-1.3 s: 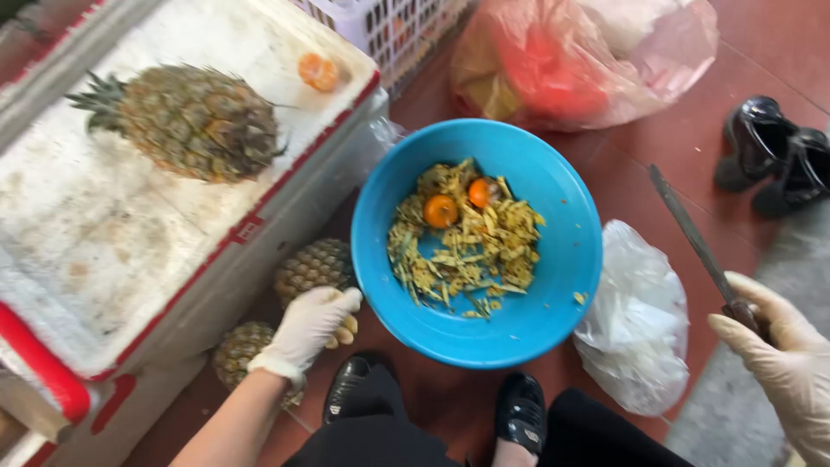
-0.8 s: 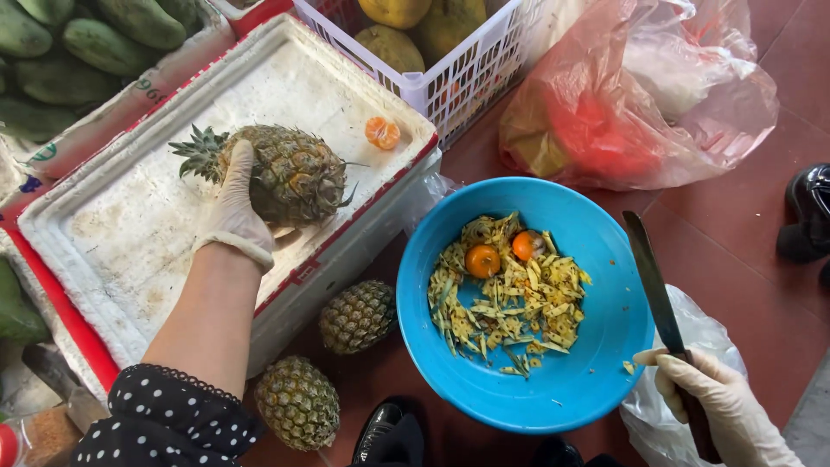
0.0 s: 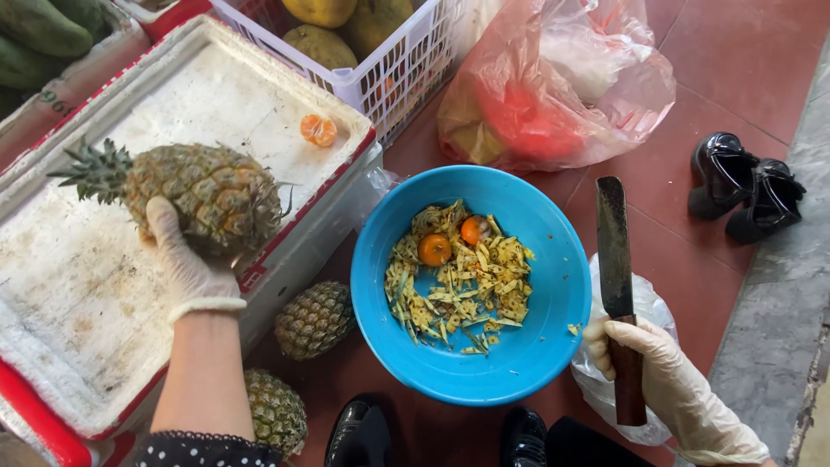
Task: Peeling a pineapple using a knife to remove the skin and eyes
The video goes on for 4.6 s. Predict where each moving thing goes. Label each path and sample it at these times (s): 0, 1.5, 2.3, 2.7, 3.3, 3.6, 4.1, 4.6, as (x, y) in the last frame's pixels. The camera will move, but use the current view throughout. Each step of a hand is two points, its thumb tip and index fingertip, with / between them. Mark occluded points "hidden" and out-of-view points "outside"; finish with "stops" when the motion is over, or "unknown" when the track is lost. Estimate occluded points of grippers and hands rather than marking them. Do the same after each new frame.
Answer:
pineapple: (205, 200) (430, 362) (458, 359) (460, 345) (436, 346) (437, 349) (443, 352) (451, 348)
knife with wooden handle: (620, 301) (514, 314) (540, 302) (510, 307) (531, 319) (550, 317) (549, 315) (517, 300)
left hand: (165, 203)/(153, 206) (433, 333)/(420, 295) (492, 341)/(461, 295) (493, 325)/(454, 283) (420, 292)/(431, 273) (435, 314)/(444, 292) (473, 318)/(454, 293) (477, 318)/(452, 289)
right hand: (610, 322)/(588, 337) (496, 324)/(535, 335) (512, 305)/(551, 320) (510, 317)/(503, 343) (529, 308)/(528, 318) (530, 327)/(565, 333) (527, 316)/(568, 335) (490, 281)/(501, 313)

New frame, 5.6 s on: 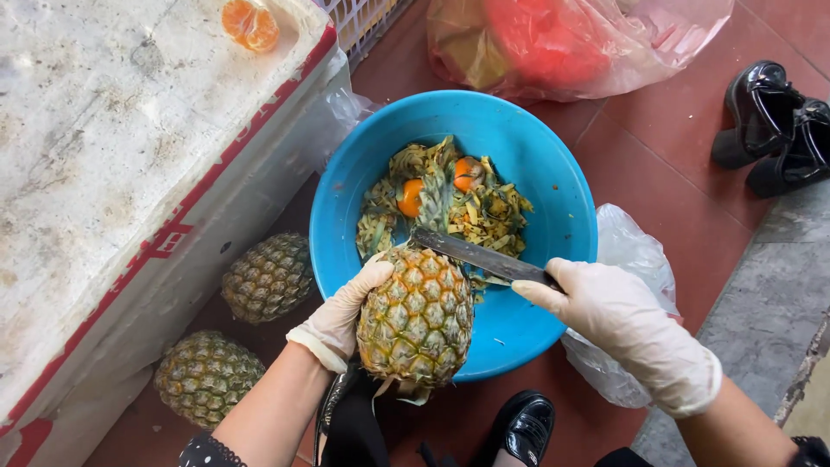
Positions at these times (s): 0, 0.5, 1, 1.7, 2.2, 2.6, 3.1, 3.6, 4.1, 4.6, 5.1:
pineapple: (415, 318) (421, 323) (442, 321) (445, 321) (451, 262) (431, 262) (433, 268) (433, 265) (434, 264) (423, 271) (425, 263)
knife with wooden handle: (542, 278) (519, 263) (509, 220) (502, 227) (517, 226) (473, 274) (572, 296) (564, 295) (590, 267) (596, 269) (572, 289)
left hand: (405, 268)/(417, 254) (449, 283)/(424, 253) (474, 295)/(441, 247) (478, 313)/(456, 247) (456, 308)/(466, 229) (401, 286)/(384, 218) (422, 281)/(365, 288) (440, 275)/(386, 289) (448, 261)/(436, 285) (426, 300)/(403, 283) (419, 290)/(372, 255)
right hand: (519, 287)/(558, 300) (505, 262)/(544, 286) (487, 228)/(529, 257) (500, 221)/(513, 274) (483, 248)/(491, 257) (440, 286)/(456, 259) (551, 322)/(549, 305) (549, 309)/(543, 296) (563, 300)/(561, 291) (558, 286)/(564, 296) (561, 275)/(555, 327)

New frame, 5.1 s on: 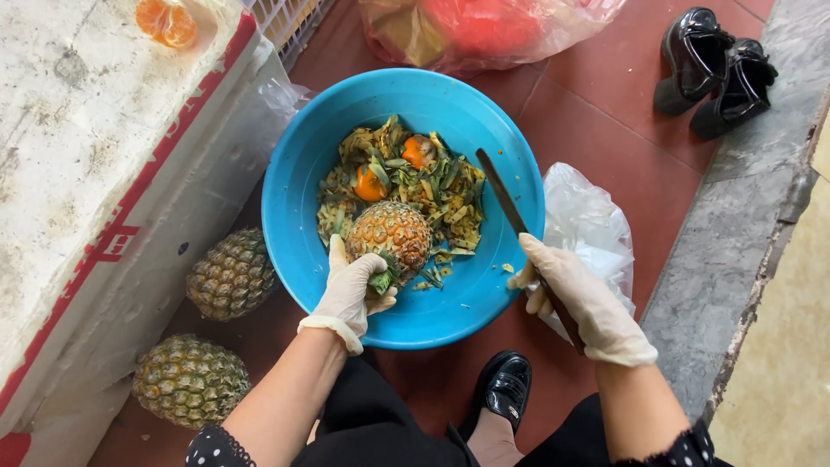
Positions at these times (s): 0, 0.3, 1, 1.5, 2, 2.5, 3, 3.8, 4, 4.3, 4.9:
pineapple: (390, 240) (390, 241) (389, 232) (386, 228) (386, 229) (389, 242) (392, 226) (386, 237) (384, 238) (384, 236) (393, 223)
knife with wooden handle: (528, 244) (521, 200) (472, 291) (465, 270) (437, 245) (442, 228) (465, 277) (441, 232) (433, 227) (440, 232) (473, 277)
left hand: (385, 265)/(340, 240) (396, 259)/(343, 264) (399, 270)/(344, 250) (400, 267)/(389, 266) (398, 275)/(338, 246) (393, 289)/(340, 243) (396, 282)/(342, 238) (390, 283)/(339, 230) (387, 284)/(339, 232) (385, 282)/(340, 232) (385, 277)/(343, 214)
right hand: (516, 232)/(518, 282) (518, 193)/(507, 234) (446, 301)/(479, 300) (437, 283)/(480, 278) (411, 247)/(450, 268) (427, 223)/(454, 256) (443, 287)/(479, 291) (420, 228)/(450, 254) (433, 255)/(440, 239) (431, 222)/(458, 258) (454, 283)/(488, 292)

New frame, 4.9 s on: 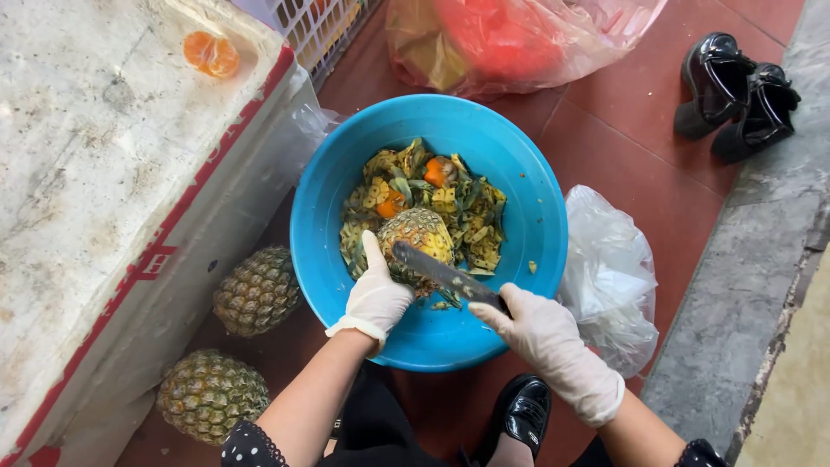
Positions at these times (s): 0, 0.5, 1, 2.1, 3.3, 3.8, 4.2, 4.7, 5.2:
knife with wooden handle: (493, 300) (491, 290) (485, 290) (466, 259) (456, 243) (475, 259) (481, 296) (457, 254) (482, 298)
left hand: (406, 299)/(365, 235) (412, 294)/(365, 234) (409, 294)/(363, 234) (406, 300)/(367, 233) (393, 311)/(359, 243) (399, 307)/(356, 241) (413, 281)/(363, 248) (418, 290)/(367, 249) (413, 289)/(362, 252)
right hand: (474, 306)/(507, 315) (464, 299)/(504, 306) (458, 302)/(497, 300) (441, 255)/(470, 281) (445, 236)/(466, 286) (463, 240)/(476, 297) (457, 305)/(500, 309) (432, 251)/(464, 270) (457, 307)/(497, 314)

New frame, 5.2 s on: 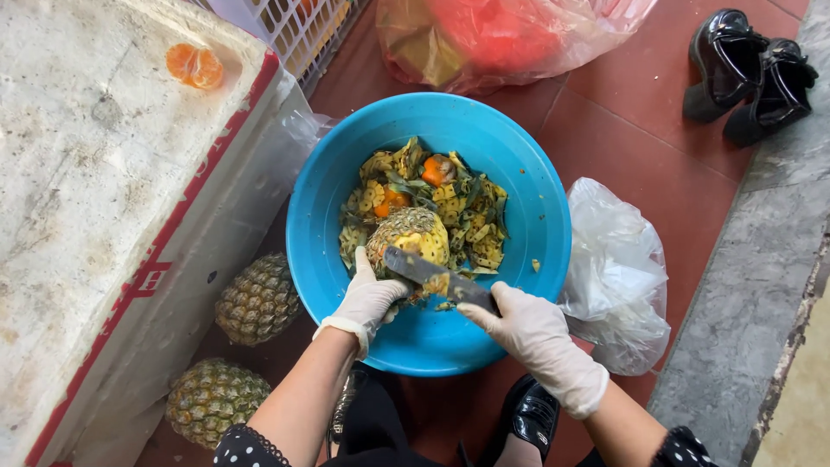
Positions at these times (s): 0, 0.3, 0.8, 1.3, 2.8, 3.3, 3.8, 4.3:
pineapple: (409, 246) (408, 252) (406, 254) (399, 261) (413, 254) (410, 251) (408, 260) (406, 260)
knife with wooden handle: (486, 300) (477, 274) (454, 255) (456, 248) (480, 278) (486, 294) (477, 265) (472, 249)
left hand: (415, 293)/(363, 256) (411, 294)/(363, 255) (409, 293)/(362, 254) (403, 298)/(359, 255) (421, 299)/(373, 237) (408, 299)/(365, 238) (400, 306)/(364, 242) (395, 307)/(361, 242)
right hand: (461, 309)/(502, 314) (464, 286)/(491, 307) (430, 257)/(464, 277) (440, 245)/(472, 262) (455, 284)/(495, 298) (465, 297)/(498, 310) (461, 253)/(484, 297) (454, 241)/(483, 281)

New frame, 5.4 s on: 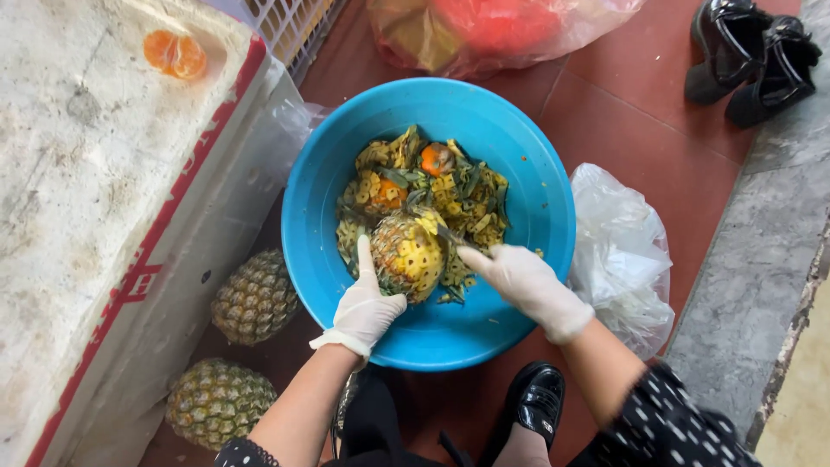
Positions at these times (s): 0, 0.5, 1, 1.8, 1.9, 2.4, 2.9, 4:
pineapple: (407, 257) (411, 257) (409, 257) (414, 244) (414, 246) (412, 255) (410, 257) (410, 239)
knife with wooden handle: (473, 250) (462, 239) (500, 255) (477, 269) (461, 253) (469, 249) (468, 247) (492, 290)
left hand: (404, 304)/(361, 238) (404, 310)/(364, 241) (421, 295)/(364, 265) (419, 286)/(366, 250) (415, 287)/(363, 250) (411, 296)/(368, 250) (407, 307)/(365, 254) (417, 267)/(363, 230)
right hand: (505, 269)/(468, 247) (441, 253)/(472, 272) (481, 260)/(516, 281) (449, 276)/(494, 284) (439, 258)/(478, 270) (444, 249)/(479, 270) (451, 260)/(486, 283) (469, 306)/(508, 305)

